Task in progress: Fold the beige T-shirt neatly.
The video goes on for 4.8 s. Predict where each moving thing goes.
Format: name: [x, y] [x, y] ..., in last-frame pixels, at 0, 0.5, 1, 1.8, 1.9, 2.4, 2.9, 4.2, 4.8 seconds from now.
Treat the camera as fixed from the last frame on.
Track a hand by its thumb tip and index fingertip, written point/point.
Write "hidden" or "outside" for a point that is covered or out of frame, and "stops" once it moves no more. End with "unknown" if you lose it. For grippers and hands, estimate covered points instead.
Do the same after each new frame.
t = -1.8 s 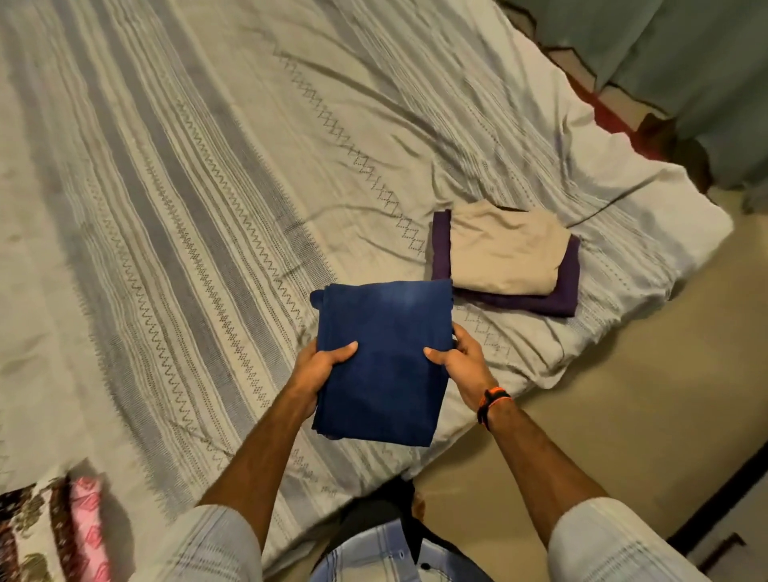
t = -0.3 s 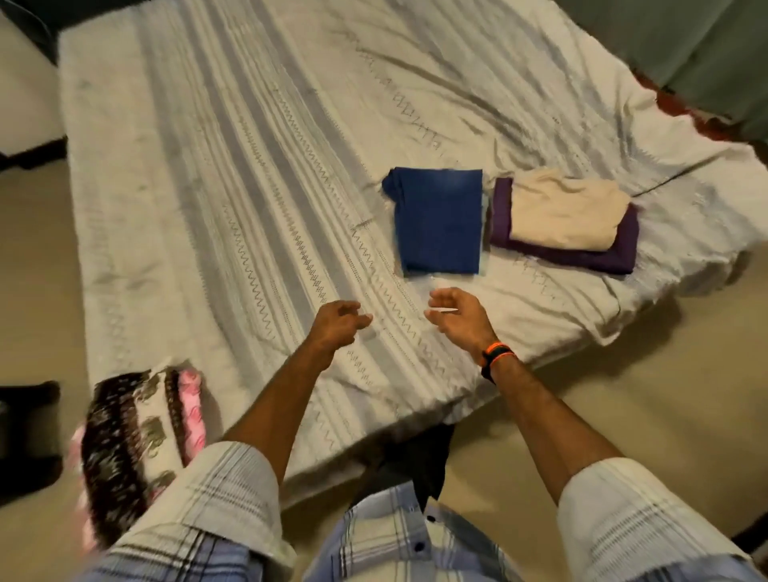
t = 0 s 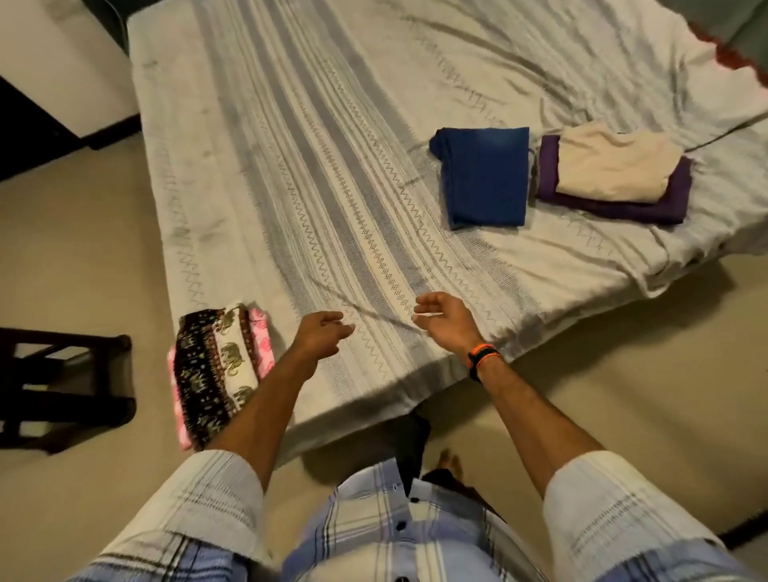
elephant-print and pink folded clothes: [220, 370] [220, 370] [228, 373] [223, 378] [220, 378] [224, 363] [359, 341] [542, 241] [560, 226]
left hand: [353, 327]/[344, 318] [200, 391]/[199, 384] [180, 385]/[171, 390] [190, 384]/[194, 385] [186, 385]/[194, 385] [172, 366]/[210, 364] [321, 339]/[323, 326] [514, 238]/[499, 236] [559, 227]/[547, 218]
right hand: [411, 317]/[416, 302] [272, 380]/[280, 367] [226, 366]/[264, 352] [209, 377]/[223, 369] [206, 377]/[216, 368] [211, 368]/[219, 358] [370, 354]/[378, 338] [562, 250]/[568, 250] [604, 249]/[622, 248]

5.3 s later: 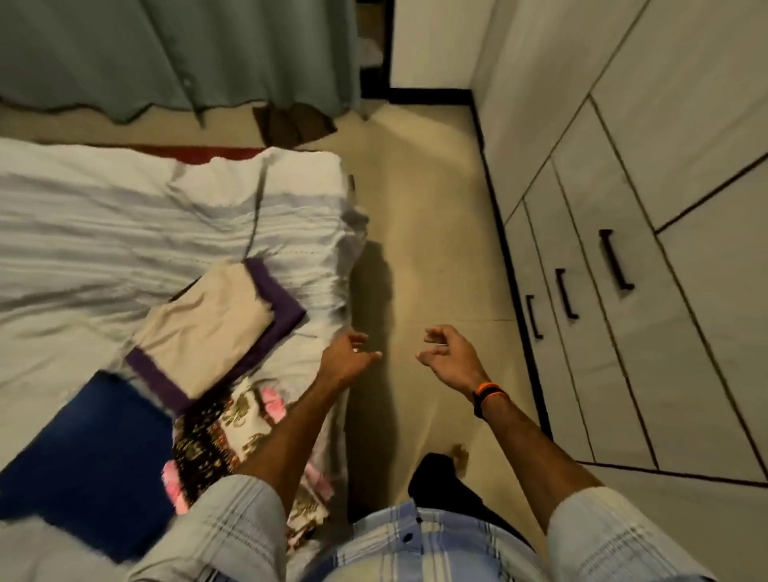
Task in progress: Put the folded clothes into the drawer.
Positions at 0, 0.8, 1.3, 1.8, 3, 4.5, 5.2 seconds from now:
white wardrobe drawer with black handle: [617, 260] [617, 260] [596, 290] [588, 293] [590, 266] [569, 293] [562, 296]
left hand: [379, 354]/[364, 340] [603, 265]/[593, 253] [605, 262]/[630, 250] [592, 269]/[620, 261] [597, 339]/[642, 329] [471, 431]/[514, 387] [441, 458]/[471, 405]
right hand: [418, 356]/[426, 335] [616, 282]/[632, 275] [607, 273]/[629, 267] [588, 281]/[619, 273] [622, 370]/[650, 353] [487, 483]/[517, 411] [465, 509]/[464, 429]

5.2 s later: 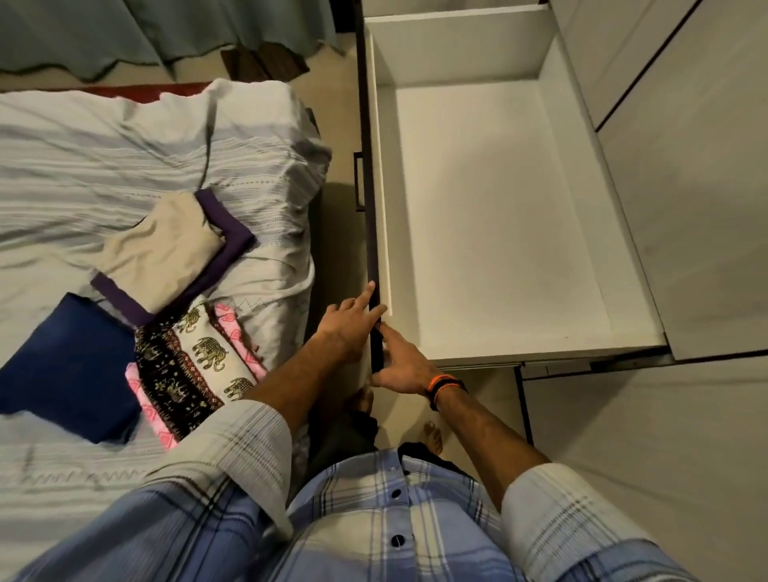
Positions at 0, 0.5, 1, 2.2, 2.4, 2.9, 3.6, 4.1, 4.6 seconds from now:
beige and purple folded clothes: [170, 254] [170, 254] [170, 254] [156, 249] [168, 254] [177, 257] [148, 246] [197, 240] [338, 219]
left hand: [353, 348]/[383, 301] [351, 359]/[325, 320] [239, 376]/[207, 371] [123, 279]/[110, 299] [124, 268]/[118, 314] [144, 266]/[163, 297] [99, 248]/[116, 275] [144, 242]/[153, 256] [297, 212]/[286, 213]
right hand: [365, 382]/[373, 321] [378, 347]/[375, 317] [284, 351]/[278, 328] [169, 231]/[203, 215] [168, 228]/[216, 208] [173, 231]/[184, 224] [148, 224]/[160, 215] [202, 217]/[223, 203] [354, 199]/[381, 200]

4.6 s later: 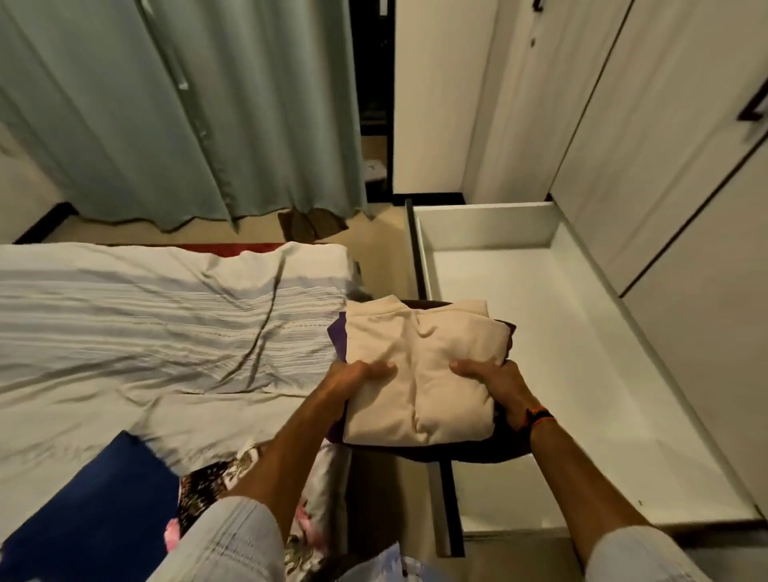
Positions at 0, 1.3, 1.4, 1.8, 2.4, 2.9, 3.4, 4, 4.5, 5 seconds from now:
beige and purple folded clothes: [424, 377] [482, 289] [482, 283] [490, 265] [492, 268] [491, 267] [487, 273] stops
left hand: [398, 374]/[380, 371] [476, 266]/[461, 268] [476, 260]/[462, 262] [490, 241]/[476, 248] [490, 250]/[481, 251] [479, 270]/[506, 249] [477, 272]/[498, 258] [467, 283]/[475, 265] [463, 330]/[470, 312] [459, 360]/[459, 335]
right hand: [449, 365]/[462, 362] [503, 291]/[513, 302] [503, 286]/[513, 296] [502, 271]/[507, 283] [497, 270]/[499, 284] [481, 276]/[512, 276] [482, 274]/[508, 276] [477, 287]/[501, 282] [481, 341]/[507, 336] [481, 379]/[497, 364]

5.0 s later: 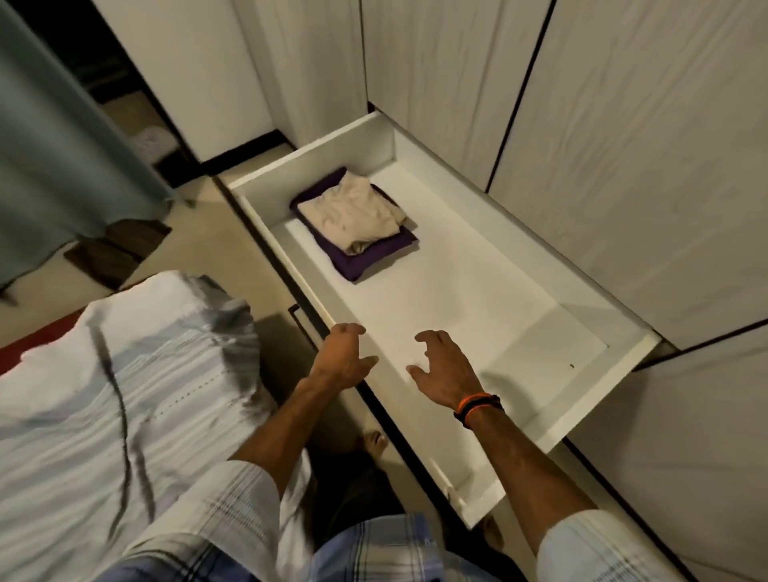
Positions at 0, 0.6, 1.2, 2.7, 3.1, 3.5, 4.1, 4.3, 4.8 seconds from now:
left hand: [377, 358]/[362, 327] outside/[296, 579] outside outside outside outside outside outside outside
right hand: [409, 367]/[417, 338] [377, 538]/[358, 492] outside outside outside outside outside outside [216, 566]/[223, 515]

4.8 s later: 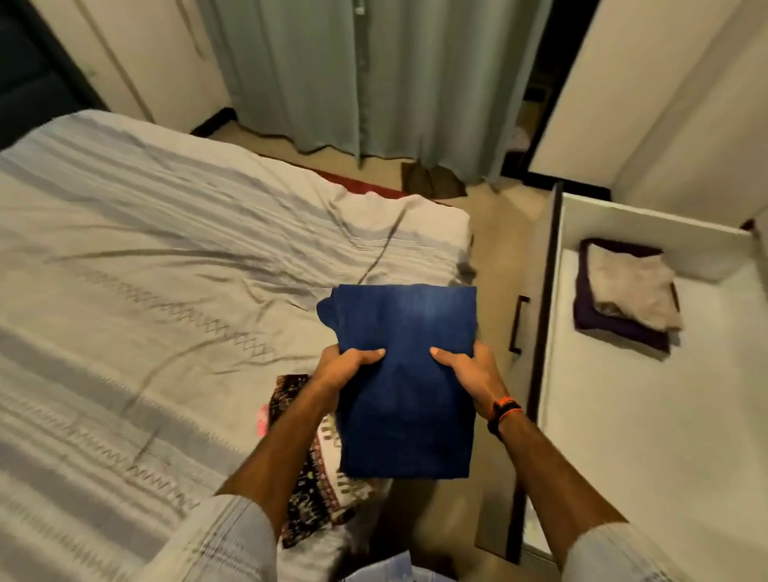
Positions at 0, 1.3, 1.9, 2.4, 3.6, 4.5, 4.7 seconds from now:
folded blue jeans: [406, 378] [635, 390] [628, 383] [635, 393] stops
left hand: [385, 354]/[371, 350] [682, 353]/[656, 341] [663, 359]/[650, 354] [635, 356]/[654, 344] [621, 383]/[625, 372] [527, 399]/[509, 366] [477, 449]/[451, 413]
right hand: [428, 350]/[439, 338] [696, 400]/[705, 408] [659, 396]/[666, 410] [646, 407]/[683, 442] [646, 403]/[678, 407] [569, 418]/[584, 394] [528, 450]/[535, 417]

